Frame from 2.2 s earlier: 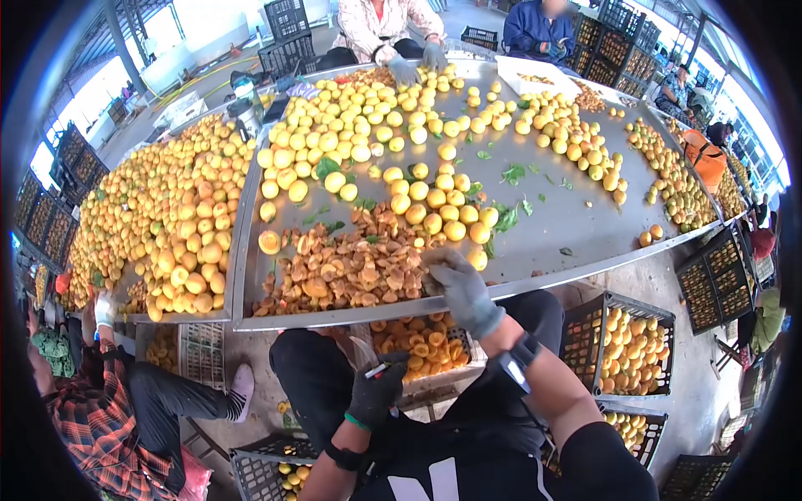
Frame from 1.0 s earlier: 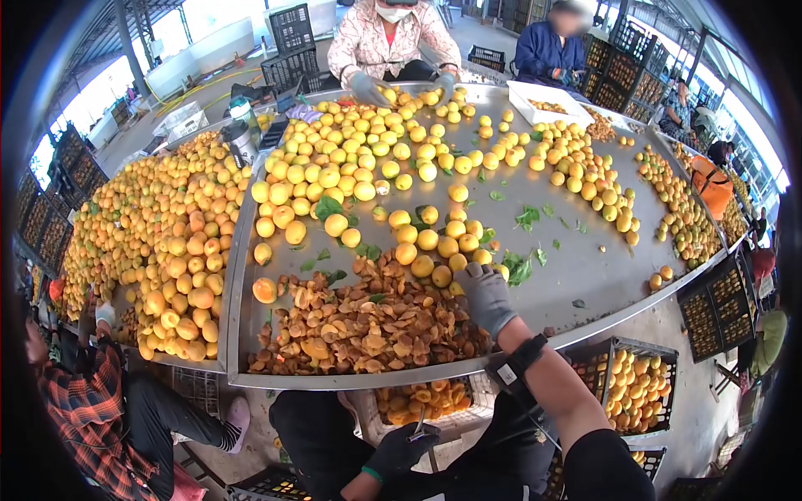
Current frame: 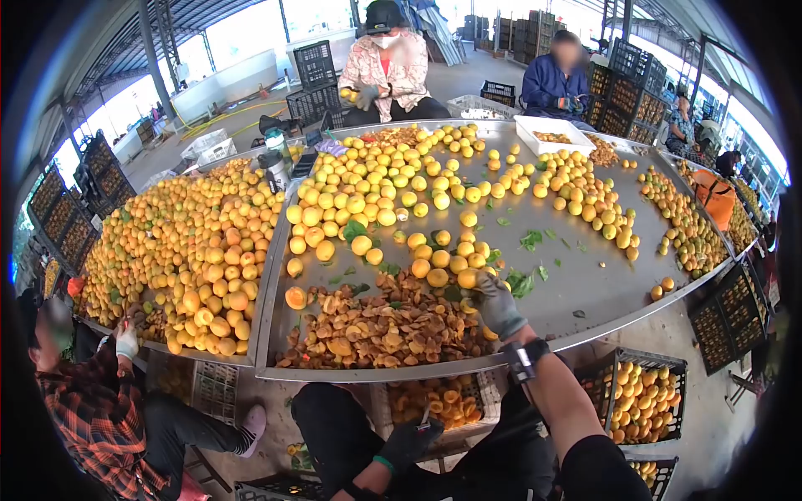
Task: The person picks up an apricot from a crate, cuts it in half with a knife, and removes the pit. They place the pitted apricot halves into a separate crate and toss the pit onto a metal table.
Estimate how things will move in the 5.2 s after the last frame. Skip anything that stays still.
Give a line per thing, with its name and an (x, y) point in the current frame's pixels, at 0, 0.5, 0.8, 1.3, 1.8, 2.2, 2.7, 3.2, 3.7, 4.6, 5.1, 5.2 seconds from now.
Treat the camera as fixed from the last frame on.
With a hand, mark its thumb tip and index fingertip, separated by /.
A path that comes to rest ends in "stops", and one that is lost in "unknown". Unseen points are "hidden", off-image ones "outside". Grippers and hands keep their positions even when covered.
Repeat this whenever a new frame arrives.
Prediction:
curved knife with red handle: (425, 421) (426, 421) (426, 421) (438, 415) (453, 408) (459, 426) (457, 436) (457, 441) (452, 442) (443, 447) (450, 461) (452, 463)
yellow apricot: (489, 331) (489, 331) (487, 330) (456, 408) (486, 406) (476, 424) (478, 434) (476, 435) (471, 441) (495, 424) (489, 445) (489, 446)
left hand: (440, 428)/(437, 428) (442, 430)/(439, 430) (442, 429)/(439, 430) (438, 420)/(424, 408) (447, 439)/(445, 432) (454, 453)/(439, 436) (452, 466)/(439, 445) (465, 460)/(451, 428) (467, 469)/(464, 447) (454, 454)/(447, 433) (448, 467)/(448, 447) (452, 469)/(453, 449)
right hand: (474, 281)/(470, 275) (503, 318)/(505, 311) (493, 334)/(488, 318) (444, 412)/(439, 402) (499, 385)/(479, 389) (487, 428)/(476, 411) (488, 446)/(472, 418) (473, 454)/(467, 426) (459, 461)/(464, 434) (486, 443)/(489, 411) (480, 473)/(484, 439) (480, 475)/(483, 443)

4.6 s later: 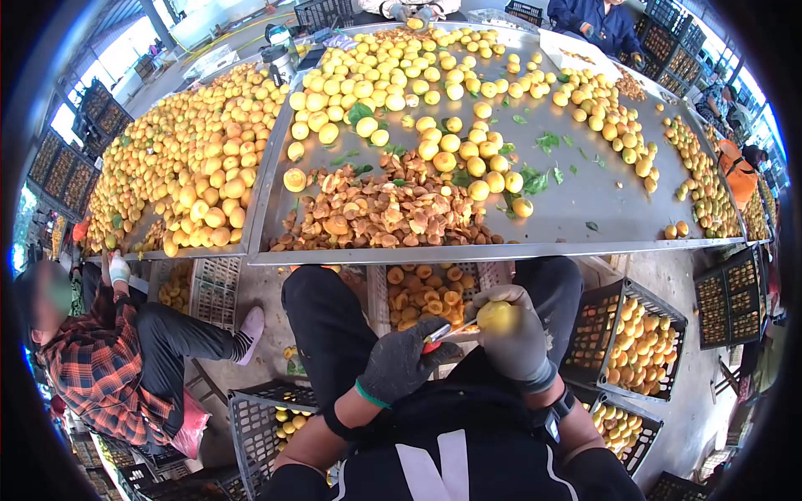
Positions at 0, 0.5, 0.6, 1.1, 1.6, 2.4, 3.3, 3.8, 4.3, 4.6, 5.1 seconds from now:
curved knife with red handle: (437, 339) (444, 360) (446, 362) (442, 348) (437, 332) (438, 326) (430, 327) (416, 324) (449, 377) (447, 384) (423, 337)
yellow apricot: (497, 318) (489, 343) (489, 344) (474, 336) (463, 321) (457, 311) (449, 311) (465, 308) (452, 333) (445, 347) (447, 351)
left hand: (449, 350)/(443, 323) (441, 366)/(443, 342) (445, 370)/(449, 344) (447, 356)/(445, 334) (443, 353)/(432, 324) (439, 342)/(426, 318) (429, 335)/(422, 310) (431, 335)/(421, 307) (446, 371)/(467, 335) (441, 365)/(463, 347) (457, 347)/(456, 321)
right hand: (487, 336)/(493, 298) (478, 372)/(486, 328) (477, 376)/(485, 333) (468, 367)/(472, 323) (454, 339)/(449, 297) (458, 325)/(451, 285) (449, 325)/(446, 295) (492, 289)/(462, 297) (443, 326)/(428, 329) (447, 332)/(431, 331) (436, 322)/(450, 302)

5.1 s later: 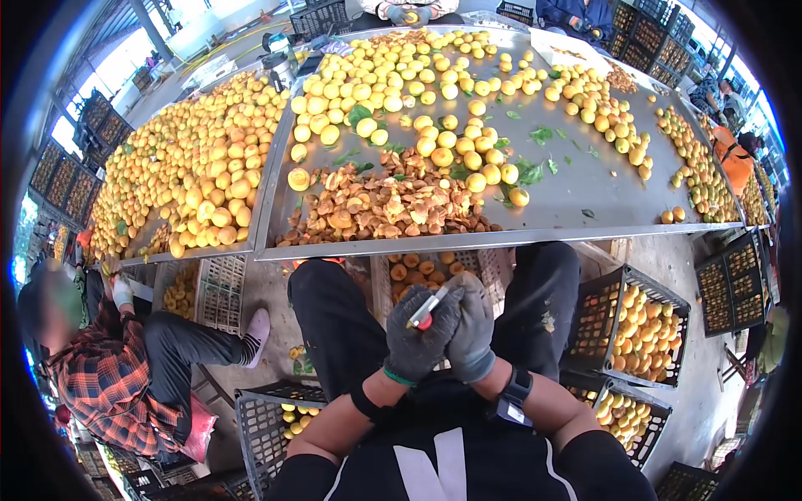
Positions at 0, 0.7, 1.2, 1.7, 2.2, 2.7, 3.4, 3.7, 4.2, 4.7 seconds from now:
curved knife with red handle: (427, 313) (443, 353) (442, 339) (442, 360) (440, 342) (438, 310) (423, 256) (401, 249) (421, 272) (415, 281)
yellow apricot: (451, 329) (454, 333) (461, 322) (458, 336) (456, 323) (456, 296) (465, 279) (431, 265) (447, 284) (447, 285)
left hand: (461, 322)/(459, 296) (442, 332)/(465, 310) (456, 342)/(467, 295) (448, 337)/(475, 311) (464, 345)/(467, 301) (464, 311)/(458, 275) (440, 253)/(452, 246) (415, 244)/(448, 247) (437, 273)/(447, 281) (450, 294)/(451, 274)
right hand: (440, 302)/(452, 282) (432, 320)/(431, 296) (444, 301)/(439, 293) (427, 350)/(440, 297) (423, 337)/(449, 293) (471, 275)/(431, 289) (467, 264)/(460, 266) (505, 250)/(479, 263) (443, 297)/(441, 274) (454, 299)/(462, 279)

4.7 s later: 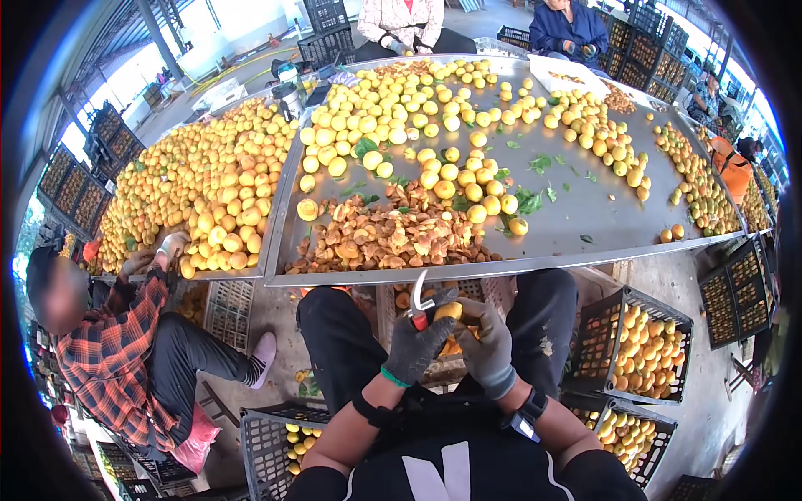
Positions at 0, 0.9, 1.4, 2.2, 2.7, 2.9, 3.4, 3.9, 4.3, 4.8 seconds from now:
curved knife with red handle: (417, 309) (416, 330) (378, 316) (380, 316) (382, 323) (384, 321) (397, 313) (374, 317) (388, 322) (381, 315)
yellow apricot: (447, 313) (443, 340) (455, 375) (442, 368) (446, 367) (449, 371) (449, 368) (445, 374) (446, 377) (445, 382)
left hand: (450, 321)/(451, 303) (442, 345)/(449, 329) (417, 324)/(421, 305) (413, 319)/(421, 305) (412, 319)/(424, 312) (414, 317)/(428, 314) (427, 318)/(444, 312) (397, 307)/(414, 312) (418, 317)/(428, 319) (409, 309)/(422, 313)
right hand: (453, 325)/(461, 307) (463, 354)/(447, 335) (452, 361)/(439, 356) (432, 376)/(428, 369) (434, 382)/(432, 363) (437, 384)/(439, 363) (441, 373)/(442, 357) (434, 387)/(438, 364) (430, 390)/(439, 368) (430, 390)/(438, 370)

